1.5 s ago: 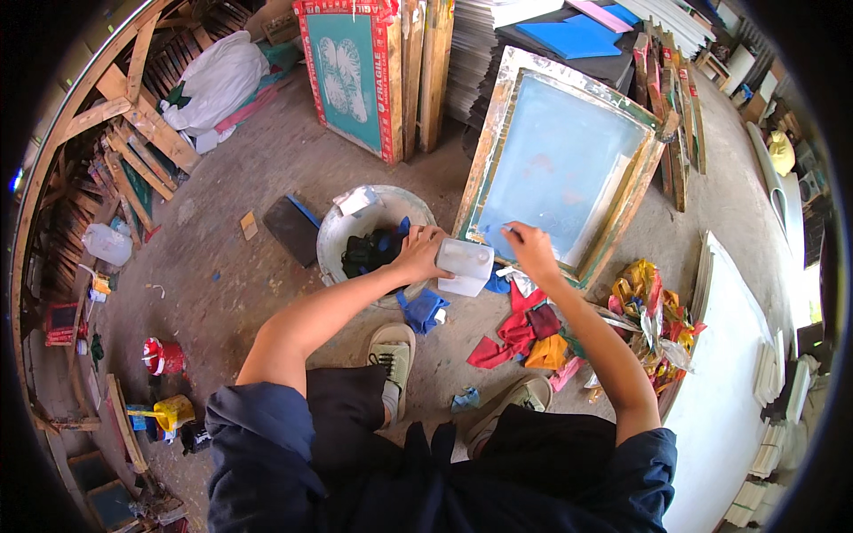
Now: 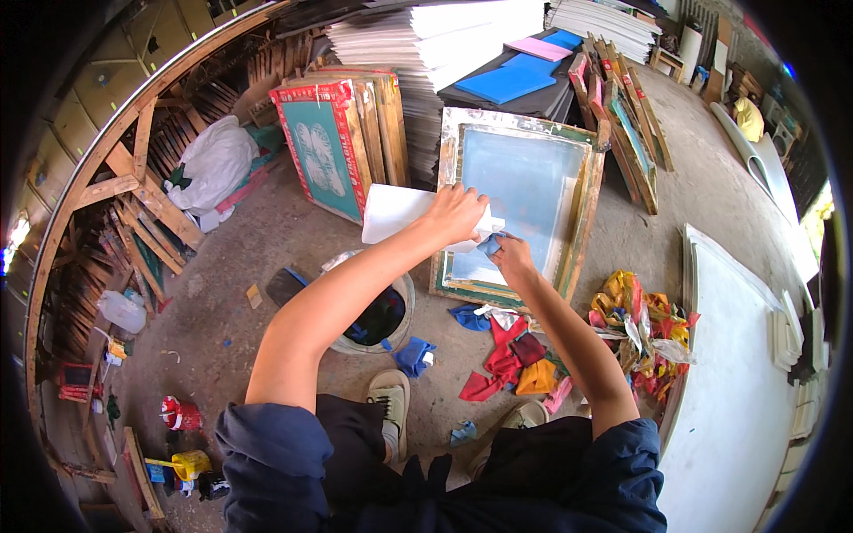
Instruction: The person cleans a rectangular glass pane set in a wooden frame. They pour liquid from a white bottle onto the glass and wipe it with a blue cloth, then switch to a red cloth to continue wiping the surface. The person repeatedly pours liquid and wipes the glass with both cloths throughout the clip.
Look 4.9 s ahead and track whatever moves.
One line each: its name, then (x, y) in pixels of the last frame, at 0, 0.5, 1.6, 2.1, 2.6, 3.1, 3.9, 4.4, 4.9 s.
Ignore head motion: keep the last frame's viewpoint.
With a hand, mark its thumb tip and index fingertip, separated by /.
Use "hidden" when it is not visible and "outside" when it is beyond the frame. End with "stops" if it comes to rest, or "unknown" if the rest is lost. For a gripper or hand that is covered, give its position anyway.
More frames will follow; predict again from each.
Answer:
light blue cloth: (492, 243) (508, 222) (517, 262) (518, 164) (475, 201) (475, 181) (500, 185) (538, 202) (490, 231)
white plastic jug: (413, 216) (438, 249) (437, 333) stops
wooden frame with pale blue pane: (514, 207) (514, 207) (514, 207) (518, 204) (516, 199) (517, 197) (514, 204) (528, 233) (531, 235)
left hand: (473, 240)/(474, 206) (466, 231)/(450, 195) (455, 226)/(453, 222) (454, 169)/(450, 177) (451, 171)/(447, 181) (455, 182)/(444, 183) (448, 192)/(439, 190) (462, 206)/(453, 202) (463, 213)/(453, 208)
right hand: (496, 236)/(488, 230) (521, 218)/(507, 207) (531, 249)/(525, 256) (519, 187)/(514, 167) (491, 225)/(481, 197) (479, 224)/(472, 195) (503, 211)/(498, 184) (532, 231)/(534, 204) (501, 259)/(490, 232)

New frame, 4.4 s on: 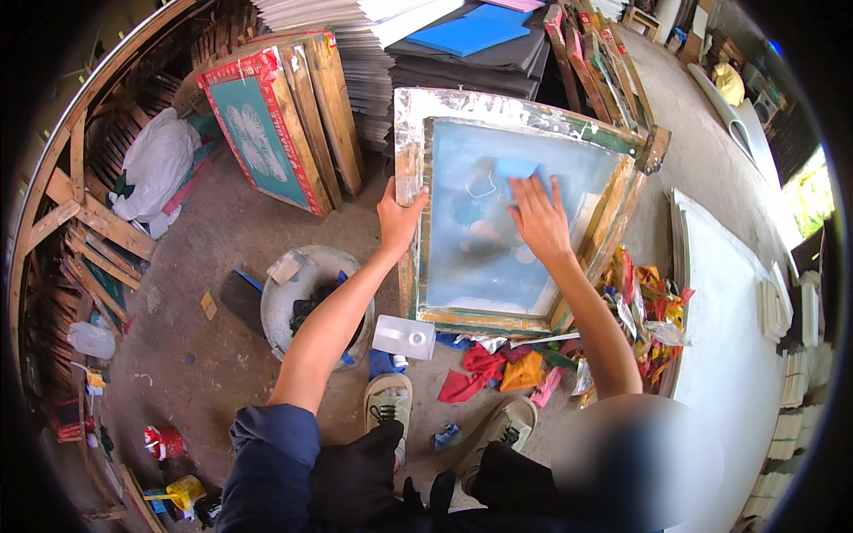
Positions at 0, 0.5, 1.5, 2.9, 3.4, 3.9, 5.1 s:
light blue cloth: (520, 175) (462, 214) (462, 213) (447, 217) (529, 187) (473, 212) (484, 199)
right hand: (513, 210)/(515, 177) (478, 247)/(463, 216) (466, 244)/(456, 217) (451, 237)/(440, 203) (507, 202)/(527, 170) (471, 226)/(477, 187) (476, 220)/(484, 185)

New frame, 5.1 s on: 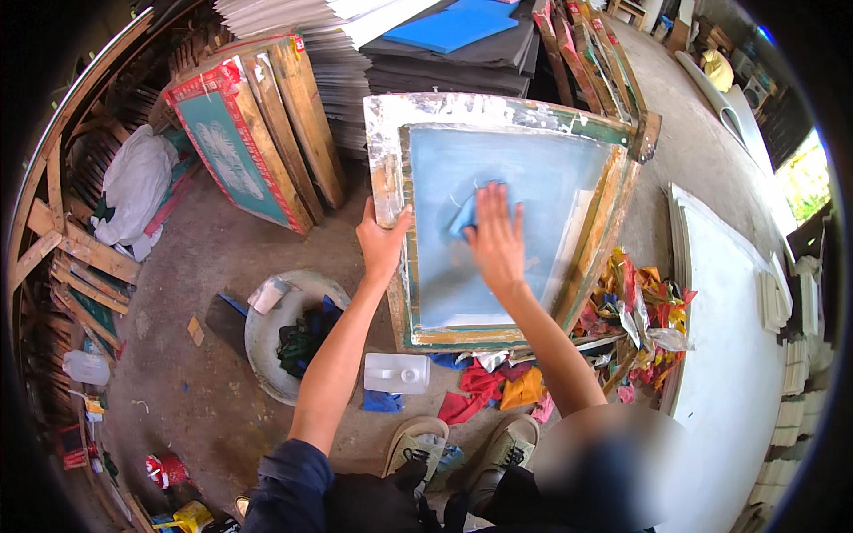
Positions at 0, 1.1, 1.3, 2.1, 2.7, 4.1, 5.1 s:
light blue cloth: (475, 211) (559, 184) (467, 215) (561, 203) (519, 236) (461, 321) (497, 300)
white plastic jug: (396, 373) (396, 373) (396, 373) (396, 373) (396, 373) (416, 363) (420, 280)
left hand: (409, 207)/(394, 200) (413, 207)/(399, 197) (407, 205)/(392, 195) (419, 182)/(404, 181) (442, 200)/(405, 165) (433, 357)/(409, 312) (477, 309)/(498, 273)
right hand: (467, 234)/(474, 196) (533, 198)/(561, 166) (458, 234)/(477, 195) (607, 211)/(563, 195) (516, 239)/(511, 233) (470, 325)/(470, 308) (520, 291)/(506, 288)

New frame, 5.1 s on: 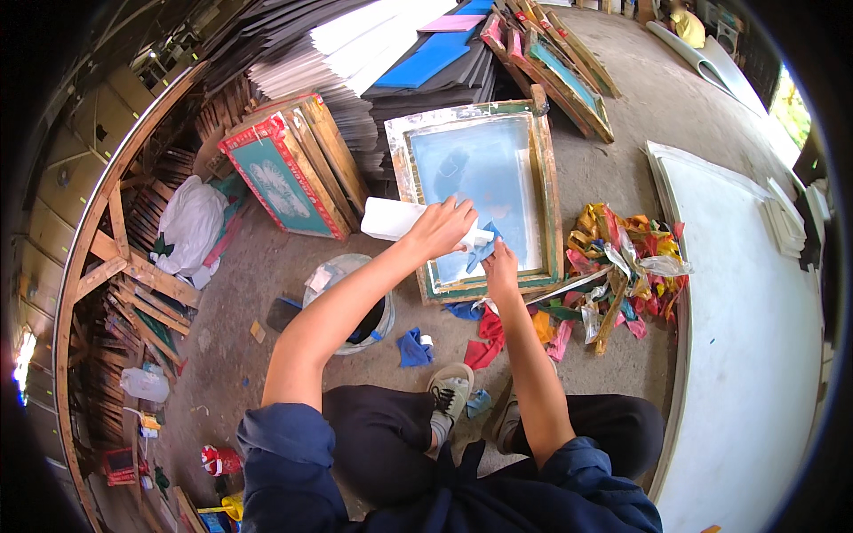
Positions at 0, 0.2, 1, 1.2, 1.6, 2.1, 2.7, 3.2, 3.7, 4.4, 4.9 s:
light blue cloth: (482, 248) (482, 247) (490, 215) (491, 212) (486, 238) (485, 232) (481, 169) (467, 208) (471, 175) (458, 231) (456, 165)
white plastic jug: (411, 223) (406, 219) (409, 226) (434, 245) (453, 287) (441, 307) stops
left hand: (461, 247)/(466, 216) (457, 244)/(463, 214) (460, 225)/(444, 191) (451, 230)/(428, 200) (448, 294)/(444, 259) (441, 292)/(442, 251) (421, 184)/(411, 189) (412, 184)/(407, 190) (416, 185)/(407, 189) stops
right hand: (498, 237)/(488, 238) (499, 237)/(488, 238) (504, 205)/(493, 207) (504, 201)/(493, 205) (497, 220)/(488, 225) (495, 210)/(486, 217) (474, 187)/(472, 166) (464, 228)/(454, 202) (471, 196)/(460, 168) (473, 250)/(450, 232) (457, 195)/(445, 169)

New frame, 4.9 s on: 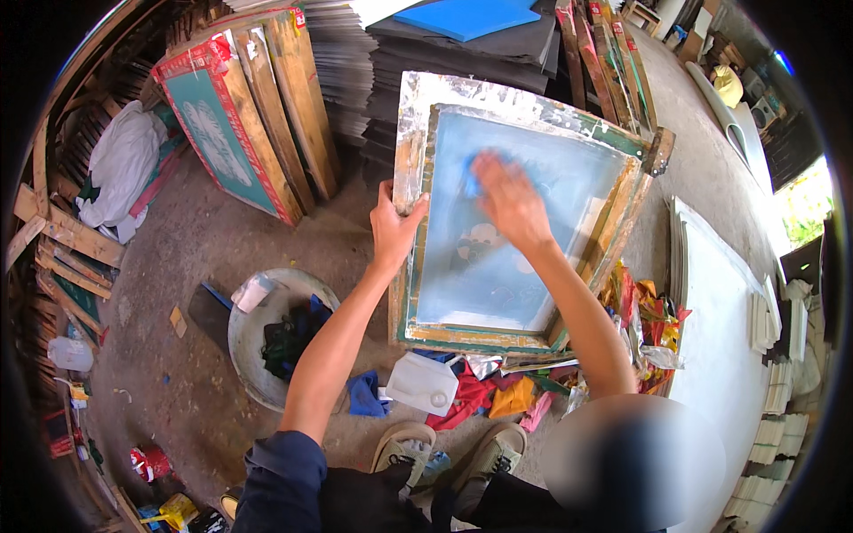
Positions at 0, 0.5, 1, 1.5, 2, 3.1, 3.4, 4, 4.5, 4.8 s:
light blue cloth: (485, 176) (470, 213) (474, 246) (471, 267) (484, 269) (497, 172) (494, 186) (489, 191) (509, 186) (514, 180)
right hand: (471, 218)/(468, 177) (482, 232)/(472, 196) (470, 273)/(469, 234) (470, 292)/(463, 261) (483, 294)/(472, 267) (476, 208)/(478, 169) (479, 218)/(480, 180) (475, 225)/(474, 187) (506, 212)/(504, 173) (508, 208)/(510, 171)

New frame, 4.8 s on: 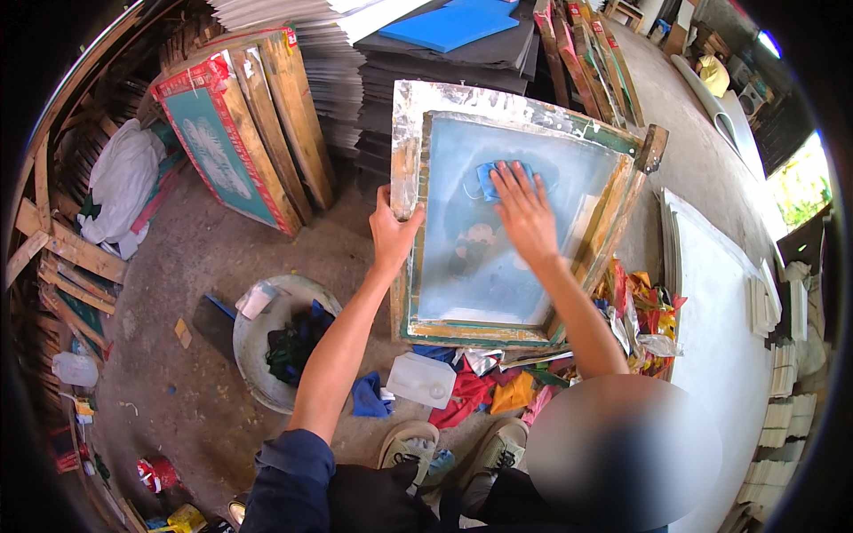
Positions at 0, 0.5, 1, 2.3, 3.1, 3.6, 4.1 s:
light blue cloth: (503, 181) (492, 195) (504, 212) (511, 206) (525, 215) (530, 205) (551, 195)
right hand: (499, 208)/(499, 173) (477, 224)/(487, 186) (485, 239)/(490, 203) (498, 223)/(500, 192) (509, 236)/(512, 206) (523, 225)/(528, 196) (525, 217)/(544, 188)

